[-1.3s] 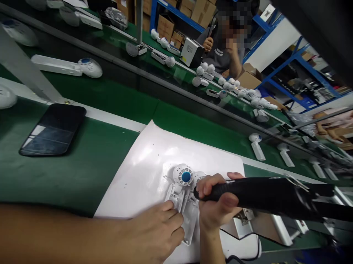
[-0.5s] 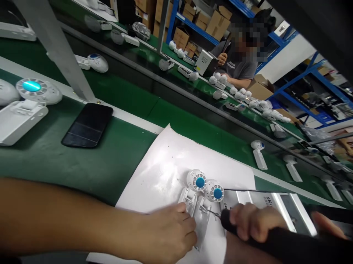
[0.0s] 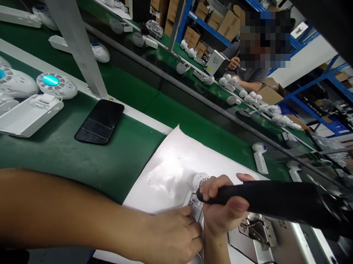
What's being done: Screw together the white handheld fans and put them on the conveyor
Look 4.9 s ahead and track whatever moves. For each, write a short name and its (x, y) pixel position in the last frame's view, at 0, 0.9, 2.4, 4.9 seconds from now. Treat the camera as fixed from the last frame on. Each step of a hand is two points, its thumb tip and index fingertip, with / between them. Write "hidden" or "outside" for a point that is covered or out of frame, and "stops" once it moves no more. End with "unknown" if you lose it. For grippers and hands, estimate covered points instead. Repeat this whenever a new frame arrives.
black electric screwdriver: (270, 198) outside outside outside
white handheld fan: (195, 192) (199, 198) (207, 118) (142, 68)
white handheld fan: (259, 157) (259, 157) (259, 157) (222, 117)
left hand: (193, 255)/(191, 244) (186, 256)/(187, 247) (183, 129)/(191, 123) (186, 127)/(179, 127)
right hand: (248, 202)/(241, 179) outside/(301, 242) unknown

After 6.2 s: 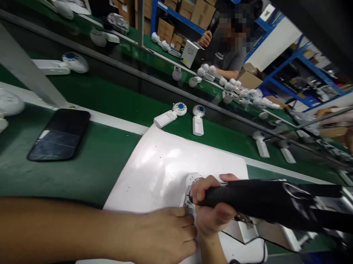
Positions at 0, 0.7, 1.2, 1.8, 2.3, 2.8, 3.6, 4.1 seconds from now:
black electric screwdriver: (259, 198) (309, 244) (274, 221) (277, 223) (309, 248) outside (265, 211) (264, 199)
white handheld fan: (189, 195) (193, 199) (192, 199) (193, 200) (213, 125) (99, 82) stops
white handheld fan: (198, 120) (198, 120) (198, 120) (198, 120) (198, 120) (150, 98) (192, 197) (190, 195)
left hand: (185, 262)/(185, 250) (176, 261)/(182, 250) (182, 261)/(183, 249) (179, 260)/(176, 248) (187, 132)/(192, 134) (143, 114)/(137, 116) (185, 258)/(185, 249) outside/(188, 251)
right hand: (234, 216)/(222, 181) outside/(343, 231) (316, 263)/(265, 193) (289, 253)/(258, 200) unknown

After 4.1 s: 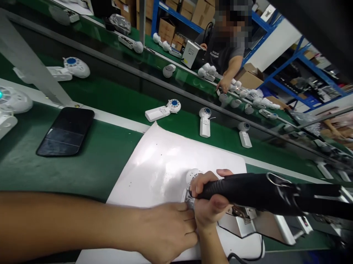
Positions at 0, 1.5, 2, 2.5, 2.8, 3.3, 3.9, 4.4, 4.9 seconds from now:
black electric screwdriver: (259, 191) (271, 196) (313, 263) (324, 245) (313, 253) (268, 207) (250, 188) (305, 230) (271, 214)
white handheld fan: (190, 191) (193, 193) (208, 122) (193, 117) stops
white handheld fan: (205, 122) (205, 122) (205, 122) (165, 103) (173, 127) (189, 193) (186, 192) (188, 194) (189, 194)
left hand: (183, 255)/(188, 243) (191, 251)/(182, 230) (196, 137)/(199, 129) (159, 117)/(155, 118) (173, 157)/(172, 159) (186, 253)/(184, 242) (179, 256)/(186, 244) (179, 253)/(181, 245) (181, 254)/(184, 244)
right hand: (222, 197)/(219, 174) (268, 210)/(247, 182) outside/(299, 247) outside/(332, 225) outside/(338, 225) (294, 244)/(252, 179) (217, 195)/(215, 173) outside/(336, 211) (312, 259)/(267, 188)

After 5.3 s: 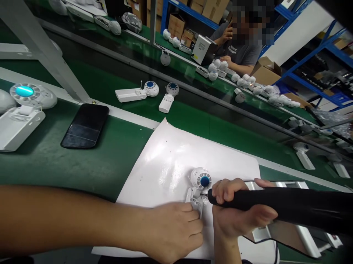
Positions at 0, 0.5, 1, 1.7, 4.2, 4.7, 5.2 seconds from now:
black electric screwdriver: (279, 204) outside (332, 259) (294, 218) hidden (300, 243) (251, 180)
white handheld fan: (197, 192) (201, 181) (201, 181) (196, 194) (100, 65) stops
white handheld fan: (169, 97) (169, 97) (169, 97) (169, 97) (205, 169) (199, 188) (193, 189)
left hand: (190, 252)/(190, 241) (228, 254)/(223, 224) outside (191, 251)/(192, 243) (192, 174)/(207, 151) (179, 224)/(173, 217) (186, 240)/(178, 223)
right hand: (284, 216)/(256, 184) outside unknown

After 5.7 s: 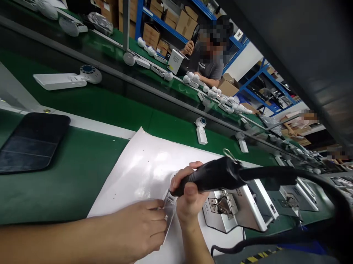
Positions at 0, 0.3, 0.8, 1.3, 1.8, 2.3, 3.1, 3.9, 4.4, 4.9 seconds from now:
black electric screwdriver: (212, 176) (275, 219) (238, 196) (230, 183) (241, 225) (293, 237) (239, 215) (197, 166) (256, 229) (232, 200)
white handheld fan: (170, 199) (170, 196) (167, 197) (168, 195) (173, 186) (207, 136) (82, 97) stops
white handheld fan: (201, 131) (201, 131) (201, 131) (201, 131) (201, 131) (201, 131) (158, 171) (156, 191) (162, 193) (162, 192)
left hand: (164, 248)/(159, 242) (164, 246)/(160, 245) (165, 248)/(159, 243) (164, 244)/(158, 242) (151, 209)/(147, 210) (194, 142)/(195, 135) (157, 217)/(168, 213) (155, 259)/(155, 248) (151, 253)/(164, 244) (150, 244)/(153, 241)
right hand: (198, 191)/(199, 171) (309, 233)/(291, 205) (246, 208)/(228, 179) (216, 187)/(210, 175) outside/(243, 229) outside/(299, 224) (265, 225)/(248, 187) (176, 177)/(180, 161) (264, 248)/(258, 197) unknown

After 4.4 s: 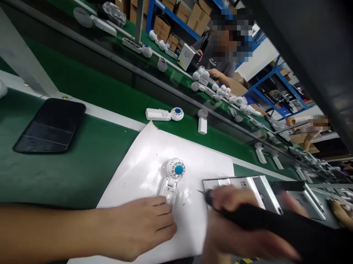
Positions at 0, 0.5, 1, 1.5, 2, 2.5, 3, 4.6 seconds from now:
black electric screwdriver: (273, 224) (248, 195) (229, 173) (246, 181) (270, 203) (296, 227) hidden (250, 219)
white handheld fan: (172, 183) (171, 184) (171, 182) (169, 184) (182, 153) (191, 131) stops
white handheld fan: (202, 121) (202, 121) (202, 121) (202, 121) (202, 121) (181, 100) (172, 189) (172, 190)
left hand: (158, 239)/(171, 232) (157, 231)/(160, 228) (155, 233)/(160, 228) (158, 221)/(159, 219) unknown

